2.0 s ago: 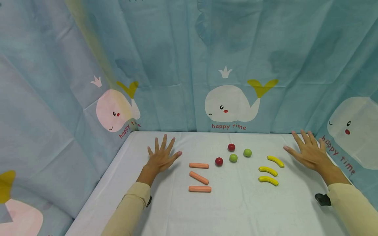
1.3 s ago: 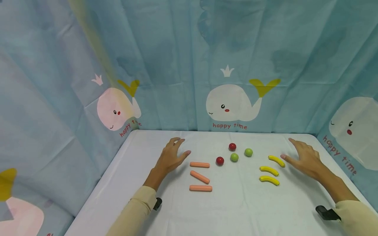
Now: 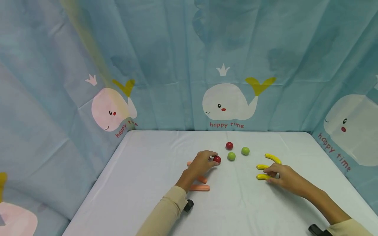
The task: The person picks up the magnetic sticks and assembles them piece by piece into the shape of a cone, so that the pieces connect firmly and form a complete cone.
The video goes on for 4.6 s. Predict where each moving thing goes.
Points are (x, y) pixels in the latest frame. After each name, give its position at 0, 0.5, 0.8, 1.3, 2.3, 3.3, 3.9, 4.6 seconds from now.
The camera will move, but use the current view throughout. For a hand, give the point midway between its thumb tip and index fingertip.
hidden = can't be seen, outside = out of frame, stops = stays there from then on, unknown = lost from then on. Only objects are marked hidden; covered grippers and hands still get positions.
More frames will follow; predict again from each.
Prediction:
red magnetic ball: (217, 160) (217, 160) (218, 161) (223, 169) (234, 180) (233, 182) (234, 184) (238, 182)
curved yellow magnetic stick: (266, 177) (266, 177) (265, 176) (259, 174) (246, 179) (246, 181) (246, 189) (245, 197)
left hand: (215, 161) (216, 162) (216, 162) (221, 170) (232, 183) (232, 187) (232, 185) (234, 189)
right hand: (263, 180) (263, 181) (262, 181) (256, 178) (243, 184) (243, 186) (242, 189) (241, 196)

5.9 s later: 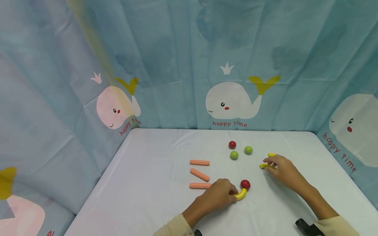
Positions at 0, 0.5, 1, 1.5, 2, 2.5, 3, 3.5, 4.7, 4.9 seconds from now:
red magnetic ball: (245, 185) (245, 187) (246, 189) (247, 190) (248, 191) (249, 192) (249, 193) (249, 193) (252, 188) (255, 186)
curved yellow magnetic stick: (242, 195) (239, 197) (239, 197) (239, 198) (240, 198) (239, 199) (239, 199) (239, 199) (247, 201) (256, 202)
curved yellow magnetic stick: (268, 166) (268, 167) (269, 168) (267, 169) (261, 173) (256, 178) (255, 180) (255, 181) (251, 176) (247, 175)
left hand: (236, 200) (233, 200) (233, 201) (233, 201) (233, 201) (233, 201) (233, 200) (233, 201) (236, 199) (231, 185)
right hand: (263, 168) (267, 168) (266, 170) (264, 171) (257, 174) (251, 176) (250, 178) (249, 179) (248, 183) (249, 184)

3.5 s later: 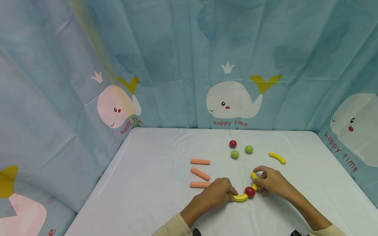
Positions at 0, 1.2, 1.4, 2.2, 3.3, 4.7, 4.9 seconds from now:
red magnetic ball: (250, 192) (253, 187) (255, 186) (258, 183) stops
curved yellow magnetic stick: (240, 199) (247, 201) (257, 201) (262, 199) (261, 199) (257, 200) (257, 199)
curved yellow magnetic stick: (256, 180) (252, 175) (248, 174) stops
green magnetic ball: (234, 154) (234, 154) (234, 154) (234, 154) (232, 155) (234, 174) (235, 173)
left hand: (234, 200) (237, 199) (231, 184) (231, 151) (231, 155) (232, 175) (233, 175)

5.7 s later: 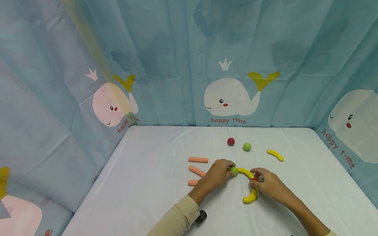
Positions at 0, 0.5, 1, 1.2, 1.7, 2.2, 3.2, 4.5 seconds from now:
red magnetic ball: (255, 182) (255, 182) (255, 183) (255, 183) (255, 185) (252, 187) (247, 190) (230, 186)
curved yellow magnetic stick: (252, 197) (251, 197) (252, 196) (253, 197) (250, 197) (246, 199) hidden (221, 171)
curved yellow magnetic stick: (246, 172) (247, 172) (246, 171) (246, 172) (247, 172) (249, 177) (249, 176) (243, 188)
green magnetic ball: (234, 171) (235, 171) (235, 172) (234, 170) (235, 169) (236, 166) (242, 167) (251, 179)
left hand: (232, 172) (233, 172) (233, 173) (232, 171) (232, 170) (247, 182) (250, 194) (233, 188)
right hand: (247, 179) (247, 178) (247, 176) (247, 177) (248, 176) (247, 175) (252, 172) (276, 155)

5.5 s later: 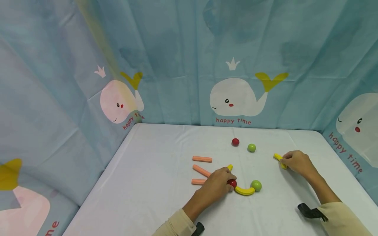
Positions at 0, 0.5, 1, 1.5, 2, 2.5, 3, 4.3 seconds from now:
red magnetic ball: (232, 184) (232, 184) (232, 184) (232, 184) (232, 184) (232, 184) (232, 184) (243, 191)
curved yellow magnetic stick: (228, 170) (228, 170) (228, 170) (228, 170) (228, 170) (228, 170) (229, 170) (235, 181)
curved yellow magnetic stick: (245, 191) (245, 192) (245, 192) (245, 192) (244, 192) (245, 192) (245, 192) (257, 191)
curved yellow magnetic stick: (282, 160) (278, 164) (272, 167) (265, 173) (263, 174) (262, 174) (260, 174) (253, 169)
green magnetic ball: (256, 186) (256, 185) (256, 185) (256, 185) (256, 185) (256, 186) (257, 186) (261, 180)
left hand: (232, 187) (232, 187) (232, 186) (232, 186) (232, 186) (232, 187) (232, 187) (242, 185)
right hand: (282, 162) (277, 165) (271, 168) (263, 172) (261, 174) (259, 174) (257, 174) (256, 177)

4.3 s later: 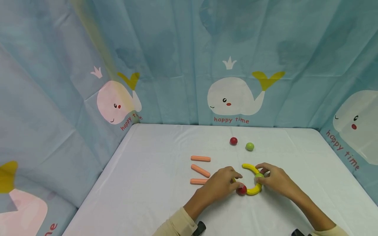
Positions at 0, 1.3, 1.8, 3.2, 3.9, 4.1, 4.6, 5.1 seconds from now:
green magnetic ball: (250, 147) (250, 146) (249, 149) (239, 160) (239, 165) stops
left hand: (240, 184) (253, 150) (249, 150) (239, 161) (238, 166) (238, 166) (235, 171) (233, 170)

